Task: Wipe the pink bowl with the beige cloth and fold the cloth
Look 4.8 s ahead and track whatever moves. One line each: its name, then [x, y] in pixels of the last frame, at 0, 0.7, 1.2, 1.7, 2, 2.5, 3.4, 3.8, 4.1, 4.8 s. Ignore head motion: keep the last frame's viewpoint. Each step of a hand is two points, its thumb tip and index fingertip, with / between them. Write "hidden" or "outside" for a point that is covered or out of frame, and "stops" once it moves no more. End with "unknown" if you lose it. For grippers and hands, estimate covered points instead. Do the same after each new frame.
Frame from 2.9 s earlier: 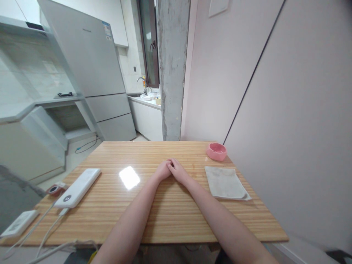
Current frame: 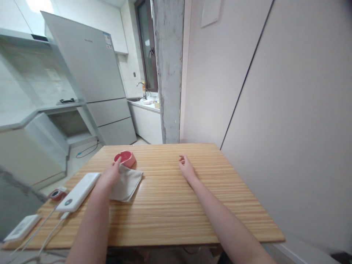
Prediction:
pink bowl: [125, 159] [125, 159] [125, 159] [125, 159] [125, 159] [130, 157] [173, 164] [173, 164] [173, 164] [170, 162]
beige cloth: [126, 184] [106, 190] [106, 190] [106, 190] [106, 190] [106, 190] [106, 190] [112, 189] [134, 179] [178, 159]
left hand: [116, 175]/[120, 159] [144, 170]/[138, 163] [180, 165]/[184, 164] [180, 168]/[183, 165] [151, 152]/[147, 146] [137, 159]/[134, 160] [169, 171]/[166, 160] [108, 181]/[105, 175] unknown
right hand: [180, 163]/[178, 157] [179, 165]/[175, 162] [176, 161]/[173, 162] [175, 162]/[173, 164] [182, 156]/[175, 160] [182, 154]/[176, 162] [179, 161]/[177, 156] [181, 157]/[178, 157] [176, 159]/[177, 152] [173, 169]/[171, 165]

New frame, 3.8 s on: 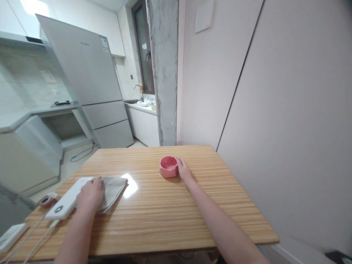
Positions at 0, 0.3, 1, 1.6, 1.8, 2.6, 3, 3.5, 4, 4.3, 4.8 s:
pink bowl: [169, 166] [169, 166] [166, 164] [166, 158] [161, 159] [167, 157] [165, 157] [166, 158] [168, 158] [162, 159] [162, 159]
beige cloth: [107, 194] [129, 183] [174, 161] [174, 163] [170, 164] [176, 163] [175, 160] [175, 160] [177, 160] [172, 162] [172, 162]
right hand: [178, 159]/[174, 159] [172, 161]/[173, 155] [169, 172]/[167, 168] [167, 171]/[162, 165] [168, 172]/[162, 172] [169, 169]/[165, 167] [171, 169]/[167, 169] [170, 171]/[167, 171] [169, 171]/[169, 170] [169, 171]/[166, 171] [168, 170]/[164, 170]

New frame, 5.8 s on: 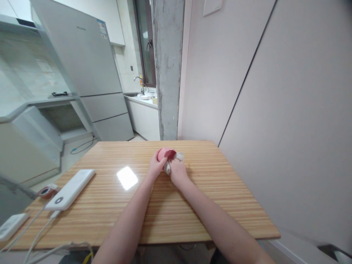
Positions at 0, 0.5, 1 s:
left hand: [167, 156]/[163, 149] [168, 153]/[161, 148] [157, 152]/[156, 150]
right hand: [169, 164]/[167, 163] [169, 167]/[165, 162] [173, 155]/[169, 151]

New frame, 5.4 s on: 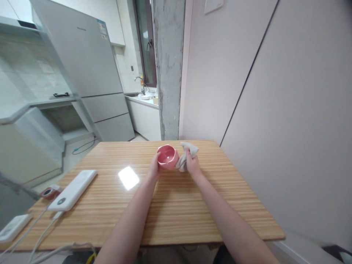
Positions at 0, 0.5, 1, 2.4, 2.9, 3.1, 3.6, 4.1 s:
pink bowl: [168, 158] [171, 156] [174, 155] [170, 156] [170, 156] [177, 157] [176, 155] [172, 155]
beige cloth: [186, 155] [186, 160] [182, 163] [177, 167] [177, 167] [186, 163] [183, 163] [177, 168]
right hand: [187, 148]/[185, 143] [184, 150]/[181, 149] [183, 151]/[178, 151] [180, 152]/[176, 152] [182, 151]/[176, 151] [186, 148]/[181, 148] [187, 150]/[181, 150] [182, 152]/[176, 151]

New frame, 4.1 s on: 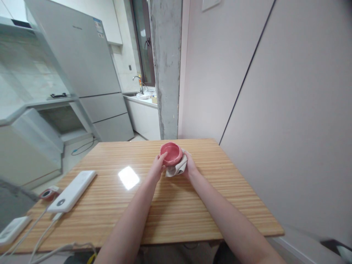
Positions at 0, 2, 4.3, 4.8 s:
pink bowl: [171, 155] [169, 157] [213, 151] [213, 151]
beige cloth: [177, 167] [169, 184] [171, 157] [171, 162]
left hand: [168, 152]/[169, 153] [162, 151]/[162, 152] [149, 161]/[146, 153] [151, 163]/[148, 156]
right hand: [182, 151]/[175, 150] [168, 170]/[169, 154] [191, 153]/[195, 146] [190, 163]/[190, 157]

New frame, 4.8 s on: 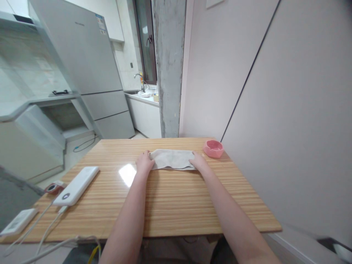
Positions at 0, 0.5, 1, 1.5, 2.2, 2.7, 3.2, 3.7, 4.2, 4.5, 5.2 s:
beige cloth: [172, 159] [174, 159] [173, 161] [173, 162] [173, 161] [173, 163] [171, 162] [172, 160] [177, 161] [210, 175] [227, 176]
left hand: [152, 160]/[149, 153] [155, 157]/[151, 149] [149, 157]/[145, 151] [148, 156]/[147, 152] [149, 156]/[149, 158] [163, 156]/[164, 150] [151, 161]/[149, 162] [174, 160]/[178, 154] [166, 150]/[168, 155] [173, 157]/[173, 162] [175, 164]/[177, 164]
right hand: [190, 161]/[190, 155] [190, 162]/[190, 154] [192, 160]/[193, 156] [194, 159]/[194, 157] [193, 159]/[191, 162] [185, 156]/[185, 150] [179, 160]/[184, 153] [179, 162]/[180, 157] [168, 165]/[171, 164] [198, 170]/[203, 164] [165, 161]/[164, 163]

